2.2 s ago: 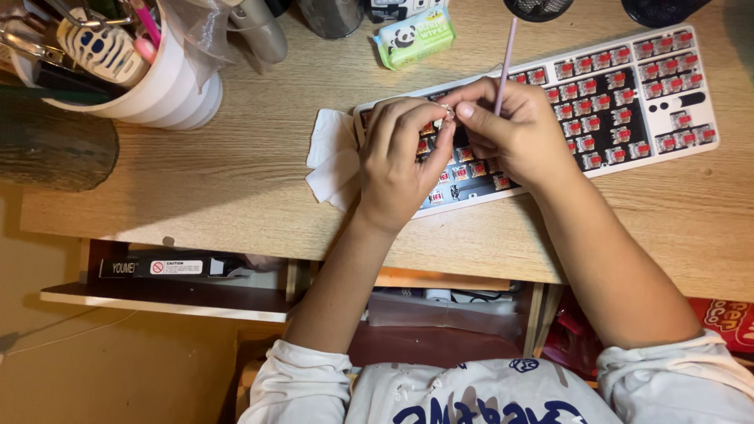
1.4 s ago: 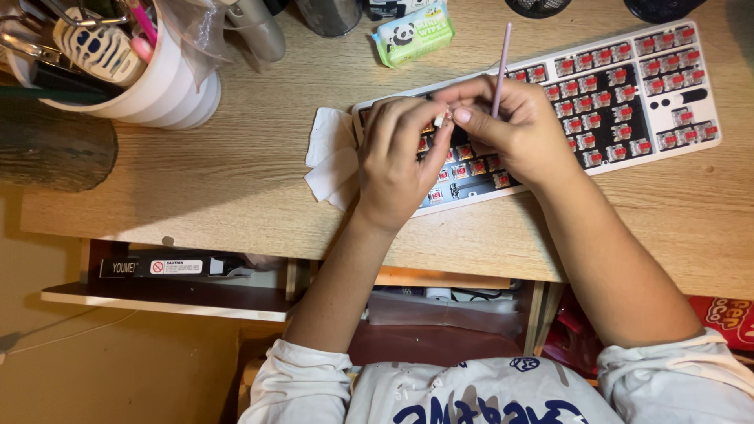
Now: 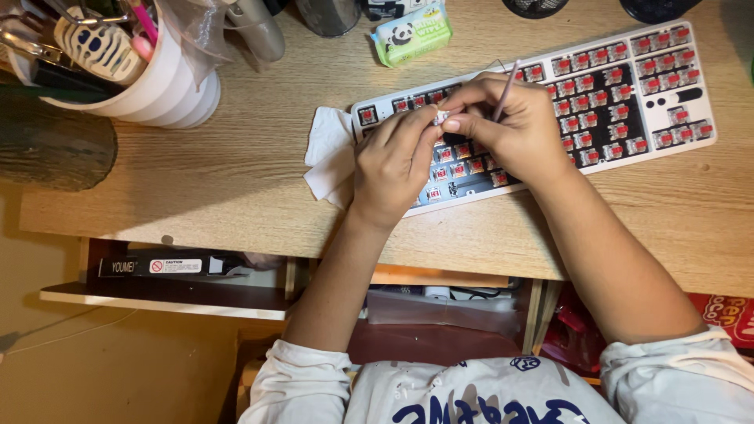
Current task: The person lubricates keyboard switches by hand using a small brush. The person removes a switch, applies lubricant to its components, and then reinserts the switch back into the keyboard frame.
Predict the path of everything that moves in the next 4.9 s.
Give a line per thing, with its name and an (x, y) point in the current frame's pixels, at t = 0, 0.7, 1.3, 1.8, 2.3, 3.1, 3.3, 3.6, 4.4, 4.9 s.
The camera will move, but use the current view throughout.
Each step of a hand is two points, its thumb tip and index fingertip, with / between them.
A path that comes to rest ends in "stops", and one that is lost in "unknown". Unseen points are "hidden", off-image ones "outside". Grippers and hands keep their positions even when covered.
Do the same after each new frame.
thin lilac-handled brush: (505, 92) (501, 86) (501, 84) (495, 90) (506, 79) (504, 87) (499, 94) (498, 95) (511, 63) (508, 73)

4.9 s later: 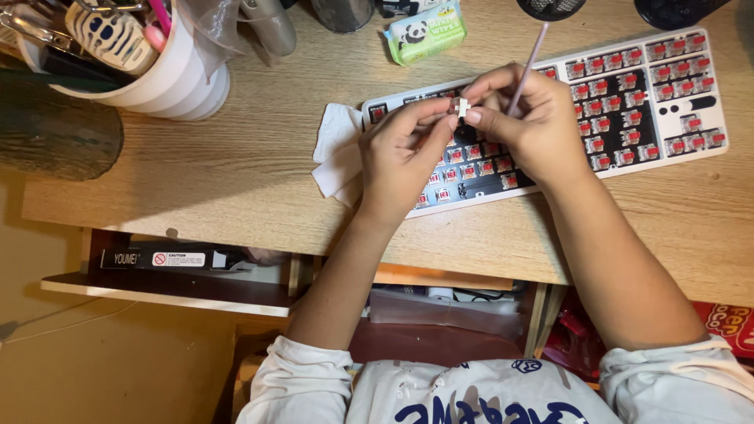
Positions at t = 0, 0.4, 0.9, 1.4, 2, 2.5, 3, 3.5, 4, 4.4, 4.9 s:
small white and red keyboard switch: (462, 107) (457, 115) (453, 123) (451, 121) (455, 117) (454, 117) (462, 107) (461, 114) (466, 113) (473, 120) (476, 122)
thin lilac-handled brush: (524, 74) (512, 98) (499, 116) (492, 119) (498, 108) (498, 107) (533, 83) (531, 92) (536, 72) (529, 68) (519, 66)
left hand: (452, 121)/(447, 99) (450, 124)/(447, 108) (451, 129)/(441, 120) (445, 126)/(437, 119) (442, 123)/(444, 111) (439, 120)/(441, 110) (453, 119)/(449, 97) (454, 129)/(452, 107) (463, 128)/(456, 107) (468, 132)/(459, 120) (470, 136)/(460, 129)
right hand: (466, 119)/(471, 98) (461, 124)/(458, 101) (456, 129)/(455, 111) (460, 123)/(456, 109) (457, 121)/(459, 105) (457, 119)/(459, 104) (469, 113)/(466, 91) (463, 125)/(466, 106) (472, 120)/(466, 104) (479, 118)/(470, 103) (477, 126)/(469, 112)

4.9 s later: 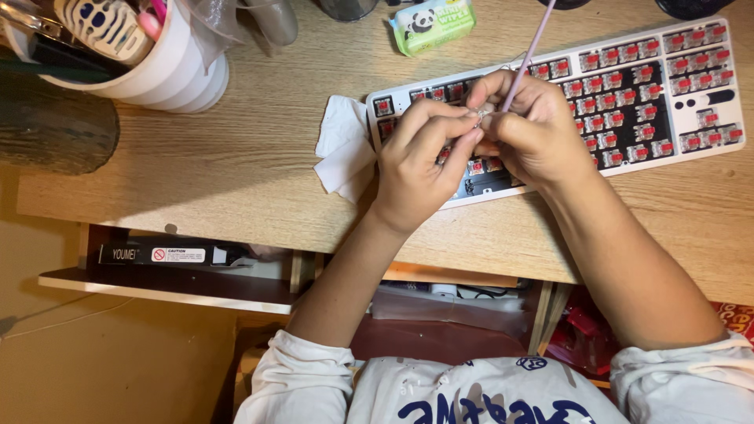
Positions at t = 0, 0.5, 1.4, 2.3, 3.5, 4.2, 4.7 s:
small white and red keyboard switch: (483, 115) (479, 118) (467, 100) (454, 99) (450, 97) (463, 104) (470, 112)
thin lilac-handled brush: (529, 57) (526, 60) (534, 52) (499, 96) (523, 68) (564, 56) (556, 56)
left hand: (477, 131)/(467, 123) (476, 136)/(465, 128) (462, 114)/(456, 99) (454, 115)/(449, 84) (453, 110)/(446, 84) (464, 119)/(458, 92) (473, 126)/(468, 98)
right hand: (483, 120)/(476, 106) (488, 123)/(472, 109) (495, 78)/(474, 59) (501, 83)/(491, 64) (494, 92)/(490, 78) (545, 63)/(556, 58) (501, 86)/(517, 72)

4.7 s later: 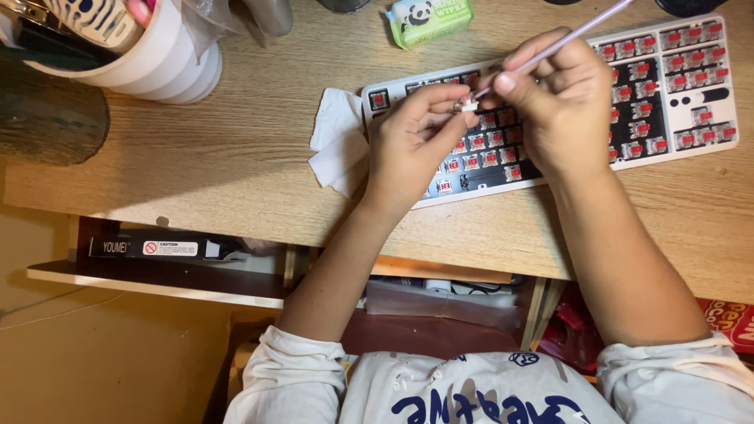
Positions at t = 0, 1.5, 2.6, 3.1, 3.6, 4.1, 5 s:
small white and red keyboard switch: (468, 105) (464, 101) (448, 95) (454, 101) (452, 110) (462, 97) (470, 98)
thin lilac-handled brush: (554, 48) (513, 50) (541, 50) (529, 74) (523, 80) (526, 69) (521, 79)
left hand: (470, 118)/(466, 90) (464, 114)/(462, 101) (432, 95)/(446, 82) (455, 108)/(463, 84) (463, 109)/(472, 86) (462, 104)/(470, 73) (468, 97)/(479, 71)
right hand: (499, 79)/(515, 65) (483, 106)/(471, 87) (533, 58)/(518, 76) (495, 98)/(494, 94) (492, 109)/(487, 106) (491, 101)/(491, 91) (482, 107)/(500, 97)

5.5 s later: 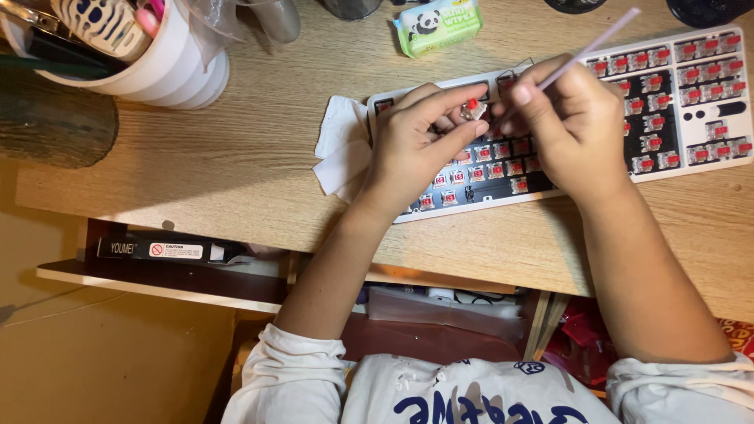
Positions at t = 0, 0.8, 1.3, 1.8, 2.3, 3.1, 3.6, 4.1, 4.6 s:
small white and red keyboard switch: (474, 108) (481, 111) (483, 113) (485, 120) stops
thin lilac-handled brush: (563, 67) (532, 79) (576, 62) (617, 70) (627, 74) (621, 60) (632, 55) (597, 57) (617, 63)
left hand: (483, 129)/(484, 88) (483, 127)/(484, 86) (481, 127)/(476, 97) (487, 131)/(481, 111) (485, 128)/(479, 105) (485, 132)/(479, 111) (486, 135)/(476, 114) (483, 131)/(476, 110) (484, 131)/(477, 106)
right hand: (519, 85)/(516, 89) (499, 103)/(495, 100) (544, 77)/(549, 70) (512, 103)/(538, 88) (525, 103)/(549, 92) (529, 102)/(550, 89) (532, 100)/(558, 89) (519, 103)/(540, 96) (522, 107)/(545, 103)

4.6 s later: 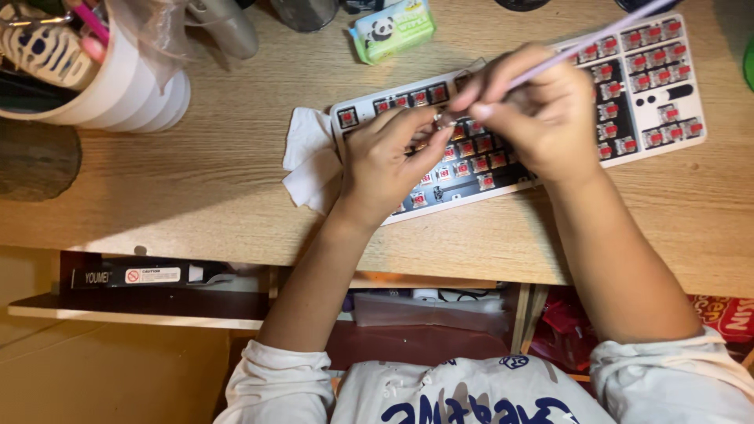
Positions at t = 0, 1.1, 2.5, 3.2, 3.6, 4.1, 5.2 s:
small white and red keyboard switch: (443, 120) (448, 116) (294, 180) (309, 159) (420, 141) (451, 132) (462, 130)
thin lilac-handled brush: (561, 58) (516, 41) (299, 165) (342, 125) (467, 99) (519, 97) (527, 74)
small white tissue piece: (312, 180) (312, 180) (315, 187) (337, 172) (440, 145) (478, 147) (487, 142)
left hand: (446, 131)/(436, 107) (448, 130)/(440, 106) (305, 182)/(294, 166) (313, 172)/(301, 145) (415, 154)/(417, 123) (440, 141)/(448, 120) (449, 136)/(457, 116)
right hand: (478, 105)/(498, 101) (467, 92)/(460, 74) (314, 179)/(309, 163) (337, 164)/(345, 153) (430, 125)/(436, 125) (483, 131)/(485, 127) (498, 132)/(510, 98)

